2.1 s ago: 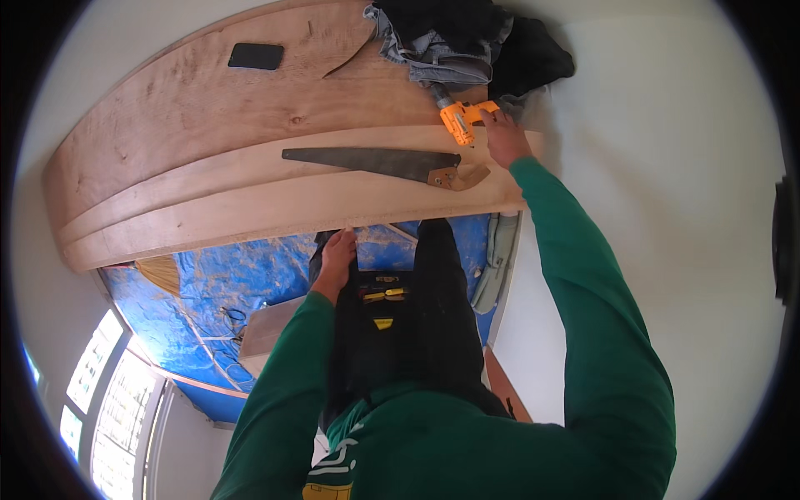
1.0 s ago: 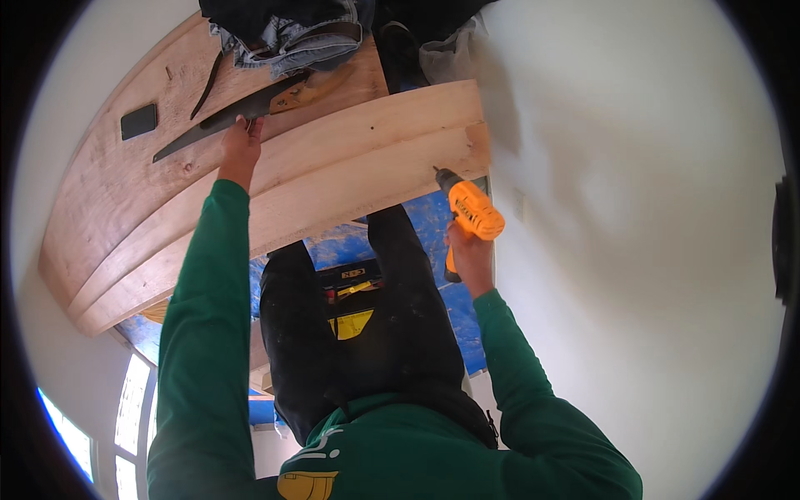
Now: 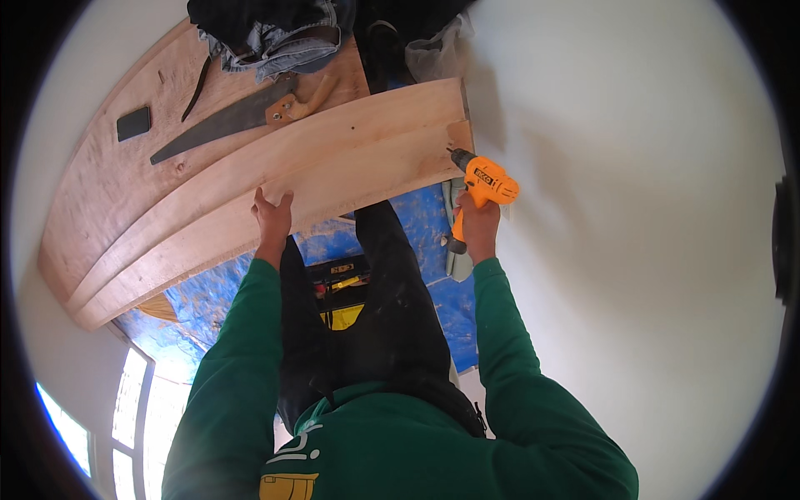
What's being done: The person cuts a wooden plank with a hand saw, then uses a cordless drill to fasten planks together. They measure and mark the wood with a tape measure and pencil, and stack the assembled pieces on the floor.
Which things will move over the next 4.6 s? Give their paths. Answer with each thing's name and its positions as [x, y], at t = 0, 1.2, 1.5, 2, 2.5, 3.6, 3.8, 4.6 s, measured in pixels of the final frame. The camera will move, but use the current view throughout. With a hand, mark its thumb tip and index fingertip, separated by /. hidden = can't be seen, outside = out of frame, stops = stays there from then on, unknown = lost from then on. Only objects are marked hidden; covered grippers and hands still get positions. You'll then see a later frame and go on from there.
orange cordless drill: [485, 186] [485, 183] [481, 178] [480, 173] [486, 172] [491, 168] [491, 170] [493, 175]
left hand: [291, 193]/[256, 188] [256, 201]/[213, 215] [258, 200]/[215, 215] stops
right hand: [462, 193]/[466, 191] [466, 189]/[469, 187] [463, 189]/[466, 185] [463, 184]/[466, 181] [471, 184]/[474, 183] stops

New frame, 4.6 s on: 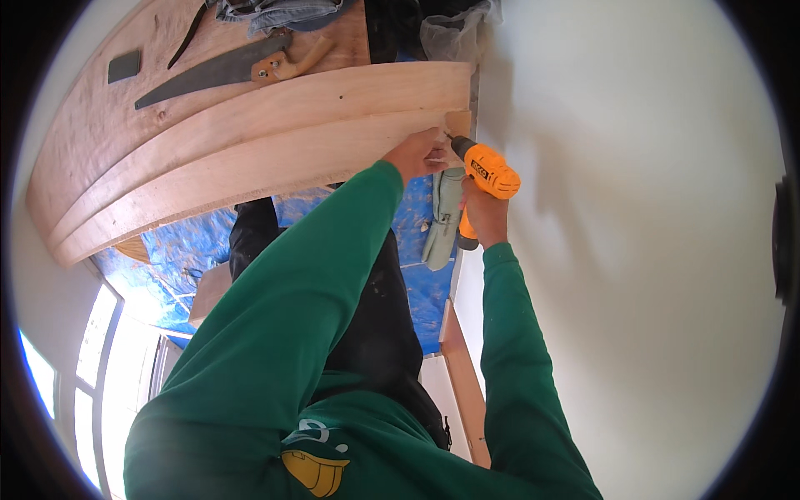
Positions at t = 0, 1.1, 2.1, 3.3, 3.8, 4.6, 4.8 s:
orange cordless drill: [488, 176] [492, 193] [389, 159] [107, 216] [115, 208] stops
left hand: [439, 128]/[443, 137] [444, 137]/[449, 133] [217, 207]/[207, 203] [266, 356]/[272, 347] [260, 367]/[271, 358] [271, 370]/[283, 362] [272, 369]/[284, 360]
right hand: [467, 180]/[466, 179] [462, 196]/[463, 190] [371, 171]/[377, 172] [114, 228]/[116, 222] [121, 220]/[124, 214] stops

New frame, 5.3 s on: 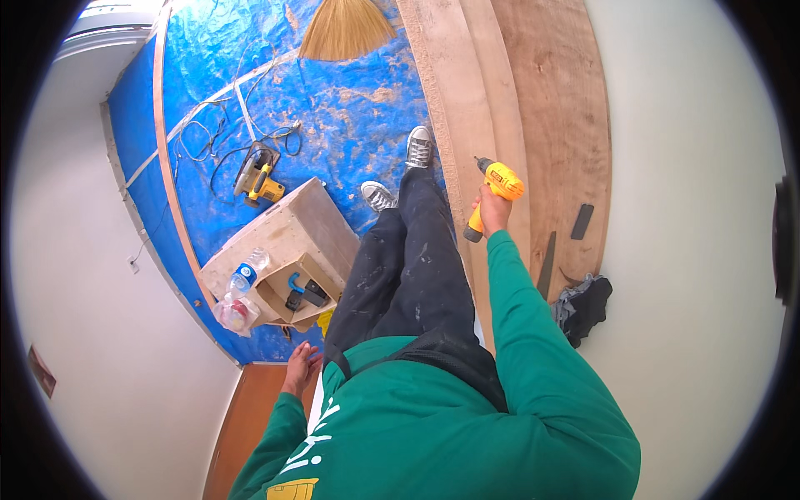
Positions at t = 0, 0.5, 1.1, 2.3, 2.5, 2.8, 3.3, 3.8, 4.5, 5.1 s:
orange cordless drill: [499, 185] [498, 184] [496, 179] [503, 189] [499, 189] [497, 196] [524, 260] [500, 193] outside outside
left hand: [307, 344]/[308, 340] [303, 337]/[305, 334] [305, 333]/[307, 330] [472, 151]/[476, 166] [471, 155]/[474, 165] [465, 164]/[469, 167] [505, 164]/[501, 165] [254, 163]/[258, 163] [193, 67]/[203, 69] [198, 55]/[216, 75]
right hand: [482, 186]/[484, 186] [482, 185]/[484, 184] [483, 184]/[486, 182] [485, 190]/[487, 189] [481, 192]/[482, 191] [485, 197]/[482, 200] [510, 257]/[508, 258] [488, 199]/[489, 200] outside/[441, 3] outside

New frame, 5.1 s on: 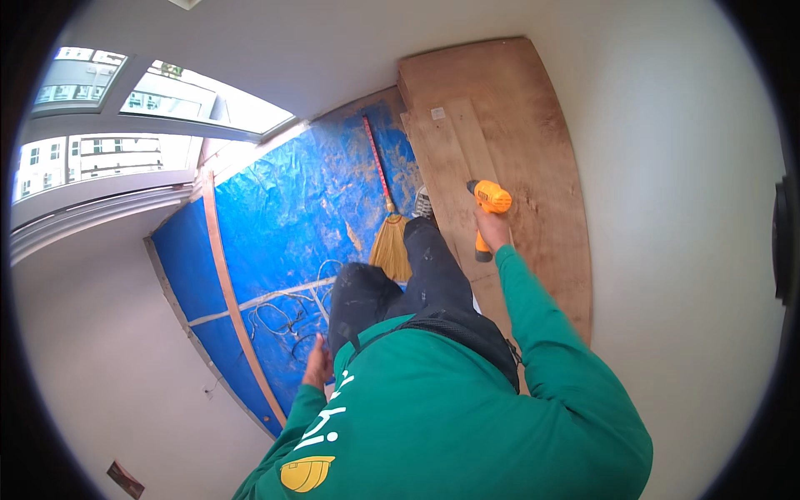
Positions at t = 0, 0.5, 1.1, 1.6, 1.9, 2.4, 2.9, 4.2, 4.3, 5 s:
orange cordless drill: [490, 201] [470, 144] [464, 140] [465, 145] [465, 144] [463, 143] [463, 141] [466, 140] [466, 141] [472, 155]
left hand: [318, 331]/[328, 334] [373, 265]/[345, 244] [368, 268]/[342, 248] [367, 265]/[342, 243] [367, 259]/[340, 237] [366, 256]/[339, 234] [365, 255]/[339, 233] [421, 157]/[429, 169] [425, 150]/[435, 162] [447, 135]/[450, 138]
right hand: [477, 209]/[479, 209] [456, 150]/[460, 150] [450, 146]/[455, 146] [451, 151]/[455, 151] [450, 151]/[454, 151] [448, 150]/[452, 150] [449, 148]/[453, 147] [450, 147]/[453, 146] [450, 148]/[454, 147] [454, 159]/[457, 159]

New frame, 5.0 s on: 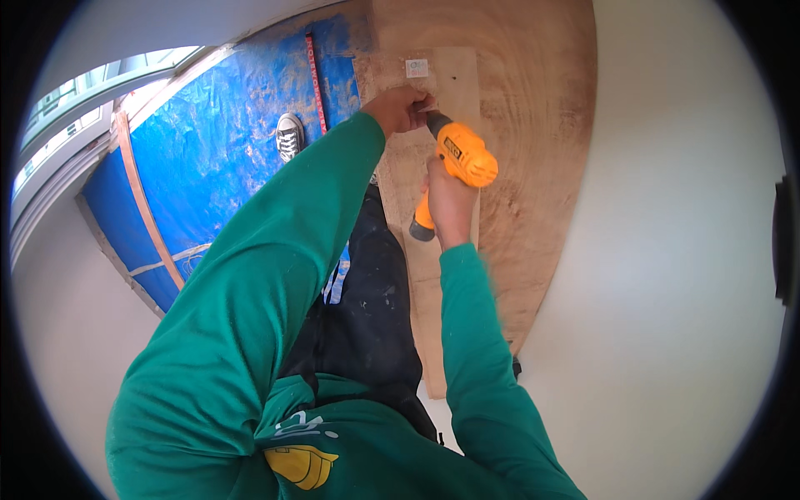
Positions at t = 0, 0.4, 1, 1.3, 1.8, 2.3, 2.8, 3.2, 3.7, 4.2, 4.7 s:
orange cordless drill: [460, 159] [500, 227] [496, 165] [508, 133] [503, 127] [502, 125] [504, 128] [507, 129] [503, 126] [470, 109] [490, 203]
long plywood plank with white sticker: [425, 262] [425, 262] [426, 256] [430, 253] [430, 256] [430, 259] [434, 264] [433, 262] [427, 269] [427, 269] [414, 246]
left hand: [427, 90]/[431, 96] [458, 72]/[432, 49] [396, 82]/[381, 52] [401, 81]/[389, 56] [402, 83]/[391, 57] [403, 84]/[393, 58] [402, 88]/[394, 62] [402, 88]/[393, 61] [458, 95]/[470, 81] [436, 59]/[440, 53] [402, 27]/outside
right hand: [430, 161]/[435, 157] [476, 224]/[473, 225] [468, 164]/[467, 164] [479, 133]/[482, 134] [475, 131]/[478, 132] [471, 124]/[477, 122] [475, 125]/[480, 122] [476, 128]/[481, 125] [475, 124]/[475, 126] [456, 125]/[455, 129] [479, 206]/[485, 208]

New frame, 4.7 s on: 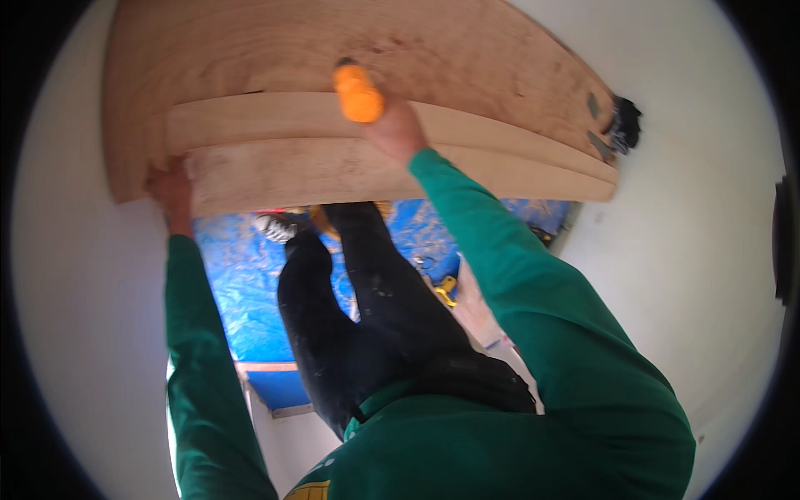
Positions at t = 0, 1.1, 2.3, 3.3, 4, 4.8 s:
orange cordless drill: [358, 95] [428, 263] [496, 313] [562, 281] [617, 198] [614, 190]
long plywood plank with white sticker: [406, 171] [467, 93] [532, 147] [532, 147] [532, 147] [535, 164]
left hand: [179, 154]/[152, 157] [162, 43]/[182, 30] [489, 221]/[475, 201] [601, 150]/[592, 142] [570, 212]/[571, 193] [568, 180]/[580, 156]
right hand: [355, 111]/[365, 100] [414, 274]/[425, 259] [491, 321]/[488, 314] [559, 281]/[555, 281] [614, 198]/[612, 198] [611, 191]/[609, 190]

